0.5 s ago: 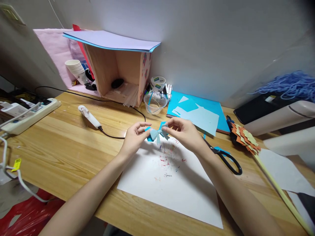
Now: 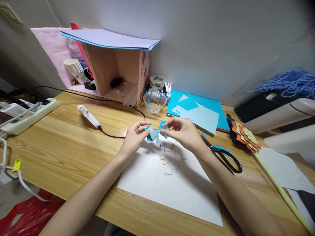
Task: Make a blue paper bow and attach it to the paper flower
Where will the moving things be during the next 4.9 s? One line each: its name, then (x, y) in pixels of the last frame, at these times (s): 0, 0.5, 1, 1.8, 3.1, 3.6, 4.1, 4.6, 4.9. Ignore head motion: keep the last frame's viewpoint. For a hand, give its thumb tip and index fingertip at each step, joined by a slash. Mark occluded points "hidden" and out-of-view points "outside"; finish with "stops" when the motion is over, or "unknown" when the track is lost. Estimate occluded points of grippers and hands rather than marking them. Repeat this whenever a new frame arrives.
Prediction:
left hand: (153, 129)/(150, 125) (154, 128)/(152, 124) (154, 126)/(152, 124) (157, 132)/(150, 122) (158, 134)/(151, 123) (158, 134)/(149, 124) (158, 134)/(152, 126) (159, 131)/(157, 135) (160, 131)/(158, 135)
right hand: (161, 130)/(164, 129) (162, 130)/(165, 129) (162, 129)/(164, 129) (161, 133)/(163, 115) (160, 133)/(162, 132) (158, 134)/(161, 134) (159, 133)/(163, 135) (161, 129)/(164, 131) (161, 129)/(163, 131)

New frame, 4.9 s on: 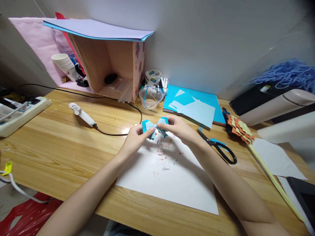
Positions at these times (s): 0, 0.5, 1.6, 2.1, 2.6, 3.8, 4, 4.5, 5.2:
blue paper bow: (155, 128) (155, 127) (155, 127) (154, 129) (153, 128) (188, 125) (206, 128) (240, 137) (218, 118)
orange and yellow paper flower with stem: (240, 129) (240, 129) (240, 129) (240, 129) (240, 129) (240, 129) (240, 129) (265, 116) (199, 95)
left hand: (156, 128)/(155, 131) (158, 133)/(154, 128) (157, 134)/(152, 127) (156, 130)/(154, 133) (156, 130)/(151, 133) (191, 129)/(181, 127) (209, 131)/(197, 129) (244, 137)/(227, 136) (220, 117)/(207, 121)
right hand: (157, 125)/(160, 127) (157, 124)/(160, 127) (157, 125)/(161, 127) (154, 128)/(157, 130) (155, 129)/(159, 128) (197, 120)/(194, 122) (239, 130)/(235, 128) (282, 151)/(272, 156) (208, 135)/(206, 136)

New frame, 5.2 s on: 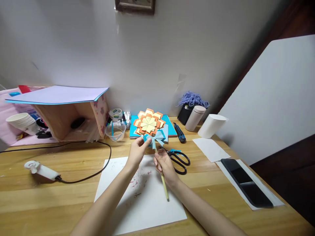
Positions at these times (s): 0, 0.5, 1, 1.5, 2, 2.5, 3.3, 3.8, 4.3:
blue paper bow: (155, 139) (155, 142) (154, 142) (108, 158) outside outside (11, 210) (16, 208) (15, 206)
orange and yellow paper flower with stem: (149, 123) (150, 124) (149, 125) (144, 139) (145, 141) stops
white hot glue gun: (42, 171) (42, 171) (42, 171) (42, 171) (42, 171) (54, 164) (54, 178) (58, 169) (44, 186)
left hand: (153, 139)/(151, 143) (153, 140)/(151, 144) (153, 140)/(151, 142) (102, 159)/(106, 160) outside outside outside/(7, 211) (5, 212)/(12, 210) (0, 214)/(11, 210)
right hand: (156, 152)/(158, 153) (157, 154)/(159, 155) (157, 154)/(159, 156) (155, 157)/(157, 158) (80, 169)/(81, 164) (53, 178)/(53, 179) (64, 187)/(71, 186) (67, 179)/(68, 179) (66, 188)/(70, 189)

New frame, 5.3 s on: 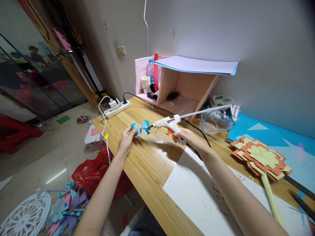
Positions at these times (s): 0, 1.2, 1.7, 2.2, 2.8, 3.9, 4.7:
blue paper bow: (141, 128) (135, 125) (131, 124) (150, 135) outside outside hidden
orange and yellow paper flower with stem: (260, 158) (260, 158) (260, 158) (260, 158) (260, 158) (265, 151) hidden
white hot glue gun: (171, 125) (164, 125) (159, 111) (148, 113) stops
light blue cut paper sheet: (297, 162) (297, 162) (297, 162) (297, 162) (297, 162) (297, 162) (294, 152)
left hand: (138, 127)/(138, 128) (134, 126)/(134, 127) (129, 126)/(128, 125) (146, 136)/(144, 135) outside (288, 198)/(273, 203) outside
right hand: (173, 134)/(177, 140) (164, 136)/(161, 136) (154, 119)/(154, 116) (146, 121)/(145, 118) outside outside unknown

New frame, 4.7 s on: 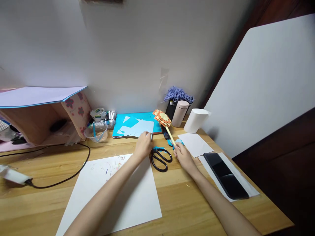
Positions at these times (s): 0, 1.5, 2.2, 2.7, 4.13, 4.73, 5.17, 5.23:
orange and yellow paper flower with stem: hidden (166, 116) (165, 112) (165, 110) (185, 130) (183, 137) stops
pale yellow paper sheet: hidden (152, 129) (152, 129) (152, 129) (152, 129) (152, 129) (146, 130) (143, 131)
stack of colored paper with blue top sheet: (136, 125) (135, 122) (135, 123) (135, 122) (134, 122) (133, 121) stops
light blue cut paper sheet: (140, 128) (140, 120) (143, 123) (143, 123) (141, 121) stops
left hand: (152, 142)/(152, 136) (141, 123)/(135, 128) (142, 132)/(143, 131) (143, 133)/(142, 130) (136, 127)/(142, 126) (135, 125)/(142, 123) stops

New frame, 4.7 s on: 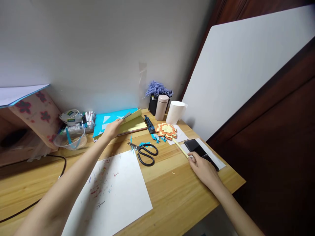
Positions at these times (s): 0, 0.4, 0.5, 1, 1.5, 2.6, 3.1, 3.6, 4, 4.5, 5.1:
black scissors: (144, 152) (144, 152) (144, 152) (144, 152) (144, 152) (144, 152) (144, 152) (144, 152) (141, 154) (149, 142) (158, 135)
pale yellow paper sheet: (137, 126) (130, 129) (126, 130) (123, 130) (120, 130) (124, 135) (96, 143) (107, 183) (90, 200) stops
light blue cut paper sheet: (123, 117) (124, 118) (124, 118) (125, 118) (127, 119) (125, 123) (123, 127) stops
left hand: (118, 125)/(125, 122) (115, 125)/(123, 120) (115, 125)/(123, 120) (116, 125)/(123, 120) (117, 126)/(123, 126) (120, 132)/(123, 134) (70, 153)/(94, 162) (82, 179)/(86, 174) (57, 194)/(61, 186) (137, 152)/(128, 141) (155, 149)/(149, 141)
right hand: (190, 158)/(188, 157) (136, 132)/(136, 130) (133, 133)/(132, 129) (131, 130)/(131, 128) (133, 124)/(131, 127) (146, 124)/(149, 124) (142, 161)/(136, 168) (131, 196)/(133, 188) (149, 160)/(145, 155) (147, 145)/(147, 142) (155, 139)/(156, 137)

